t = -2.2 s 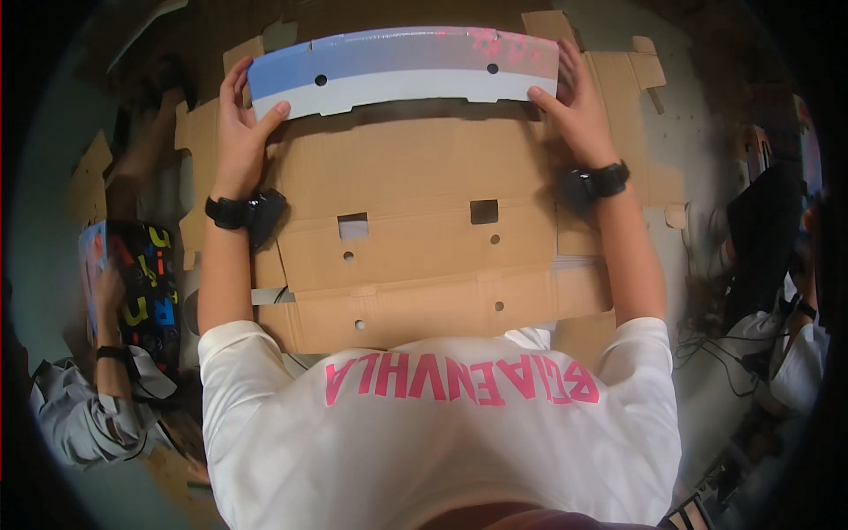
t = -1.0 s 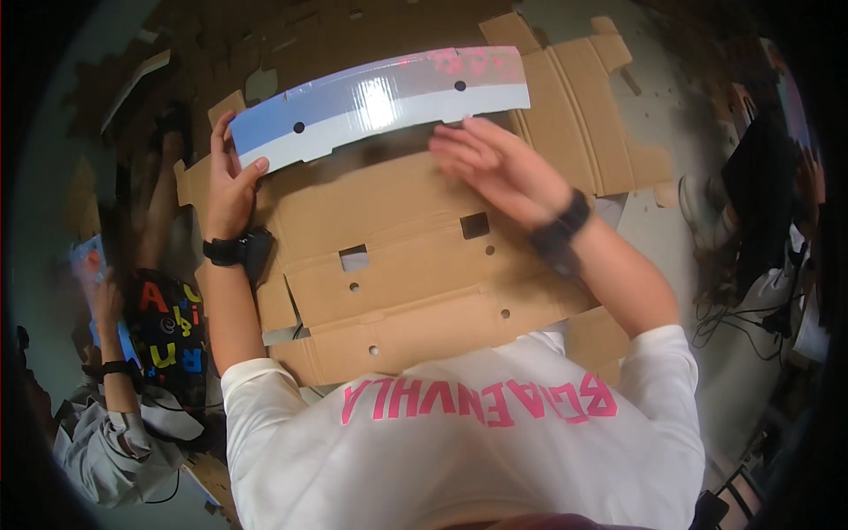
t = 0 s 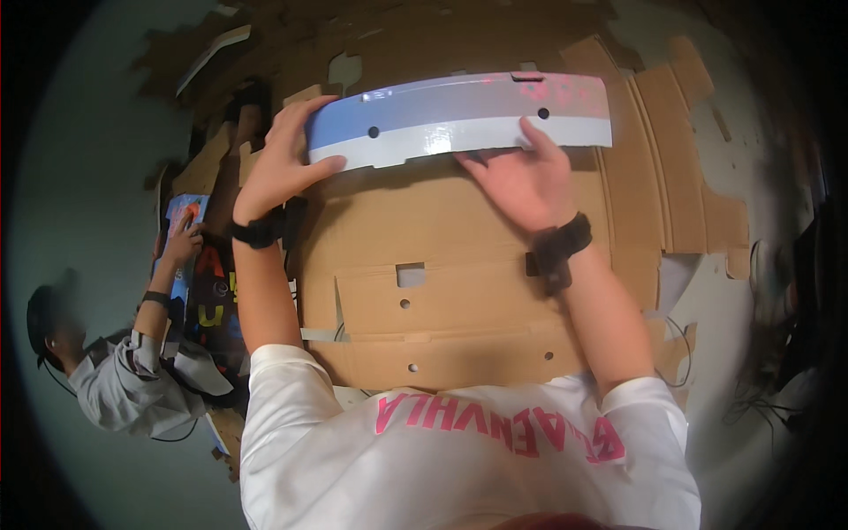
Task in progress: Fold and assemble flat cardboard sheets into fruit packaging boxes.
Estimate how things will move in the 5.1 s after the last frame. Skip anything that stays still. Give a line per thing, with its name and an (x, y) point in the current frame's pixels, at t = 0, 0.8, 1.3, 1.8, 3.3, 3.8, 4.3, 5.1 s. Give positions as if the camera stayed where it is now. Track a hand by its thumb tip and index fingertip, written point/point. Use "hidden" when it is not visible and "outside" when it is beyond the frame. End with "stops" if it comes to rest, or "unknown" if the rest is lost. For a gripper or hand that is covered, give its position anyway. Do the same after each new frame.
die-cut cardboard fruit box sheet with blue printed side: (464, 219) (454, 199) (456, 191) (420, 193) (450, 188) (471, 229) (484, 216) (477, 231)
left hand: (338, 157)/(327, 100) (361, 96)/(353, 75) (345, 89)/(338, 63) (348, 263)/(344, 254) (419, 353)/(409, 304) (410, 381)/(389, 344) (433, 391)/(413, 350) (439, 423)/(429, 395)
right hand: (519, 120)/(489, 102) (380, 135)/(367, 110) (399, 121)/(386, 110) (386, 179)/(385, 190) (420, 242)/(433, 211) (466, 379)/(437, 351) (466, 382)/(438, 357) (584, 350)/(563, 285)

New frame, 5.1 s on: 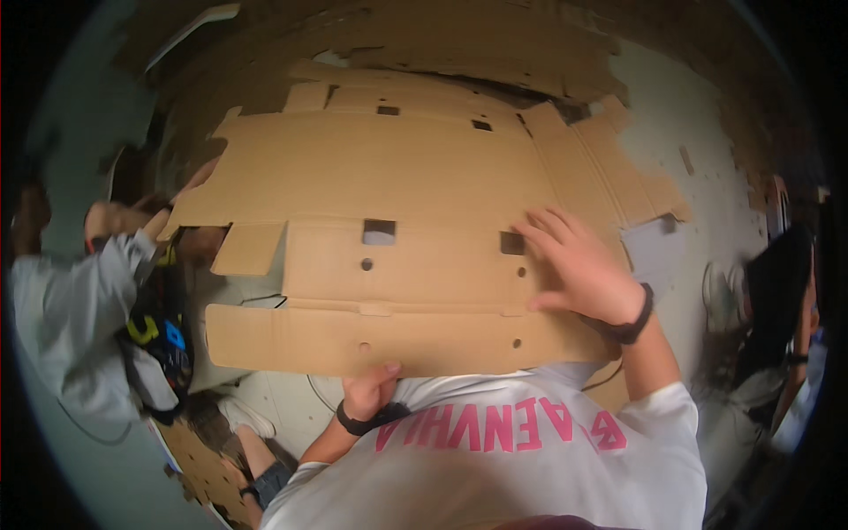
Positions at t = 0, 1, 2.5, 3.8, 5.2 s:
die-cut cardboard fruit box sheet with blue printed side: (435, 170) (424, 223) (497, 182) (600, 107) (694, 109)
left hand: (384, 374)/(373, 340) (371, 380)/(360, 354) (402, 450)/(402, 408) (504, 218)/(509, 211) (478, 93)/(476, 85)
right hand: (535, 298)/(515, 226) (494, 315)/(470, 259) (521, 460)/(500, 404) (641, 166)/(633, 166) (671, 146)/(681, 147)

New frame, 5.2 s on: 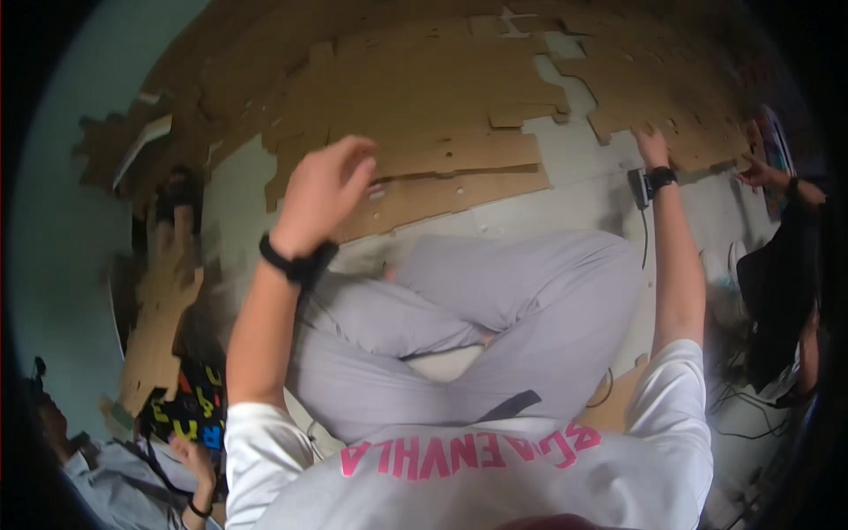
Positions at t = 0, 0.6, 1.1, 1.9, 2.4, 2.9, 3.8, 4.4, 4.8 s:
die-cut cardboard fruit box sheet with blue printed side: (649, 82) (721, 226) stops
die-cut cardboard fruit box sheet with blue printed side: (404, 106) (399, 120) (352, 117) (406, 125) (410, 119) (413, 118) (413, 130) (402, 144) (404, 153)
left hand: (367, 166)/(367, 153) (354, 145)/(354, 134) (384, 133)/(375, 142) (365, 145)/(356, 150) (356, 135)/(342, 154) (344, 116)/(335, 130) (357, 156)/(348, 165) (384, 182)/(382, 154) (389, 191)/(391, 168)
right hand: (634, 126)/(646, 122) (498, 160)/(491, 122) (514, 80)/(491, 68) (512, 128)/(536, 89) (499, 114)/(514, 110) (507, 102)/(513, 109) (496, 117)/(516, 114) (479, 147)/(481, 125) (479, 170)/(478, 150)

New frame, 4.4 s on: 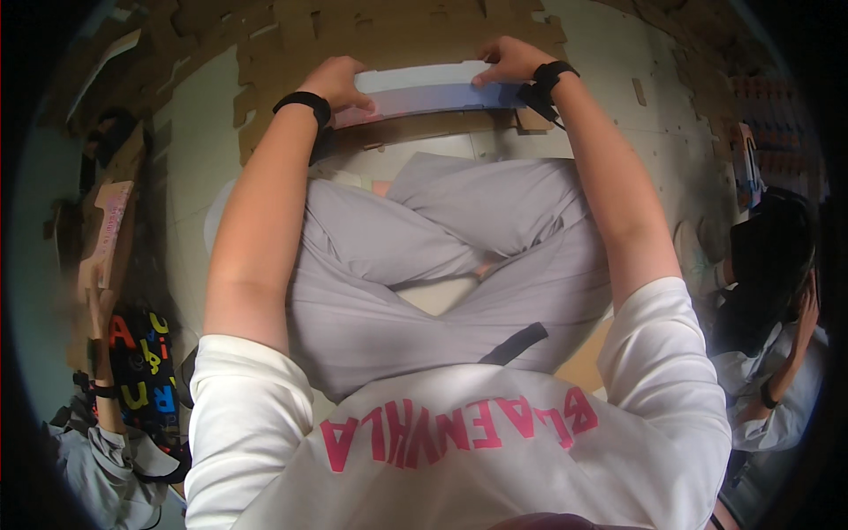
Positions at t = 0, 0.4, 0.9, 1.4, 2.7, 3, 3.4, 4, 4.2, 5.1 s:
left hand: (367, 102)/(366, 73) (371, 114)/(374, 90) (366, 114)/(373, 94) (364, 120)/(372, 99) (343, 79)/(304, 55) (352, 70)/(314, 73) (337, 71)/(318, 66) (361, 73)/(351, 69) (361, 76)/(351, 77) (360, 95)/(352, 78)
right hand: (479, 78)/(481, 57) (476, 101)/(472, 83) (476, 108)/(463, 84) (474, 110)/(457, 87) (485, 65)/(516, 36) (476, 48)/(512, 30) (484, 54)/(504, 44) (455, 63)/(471, 47) stops

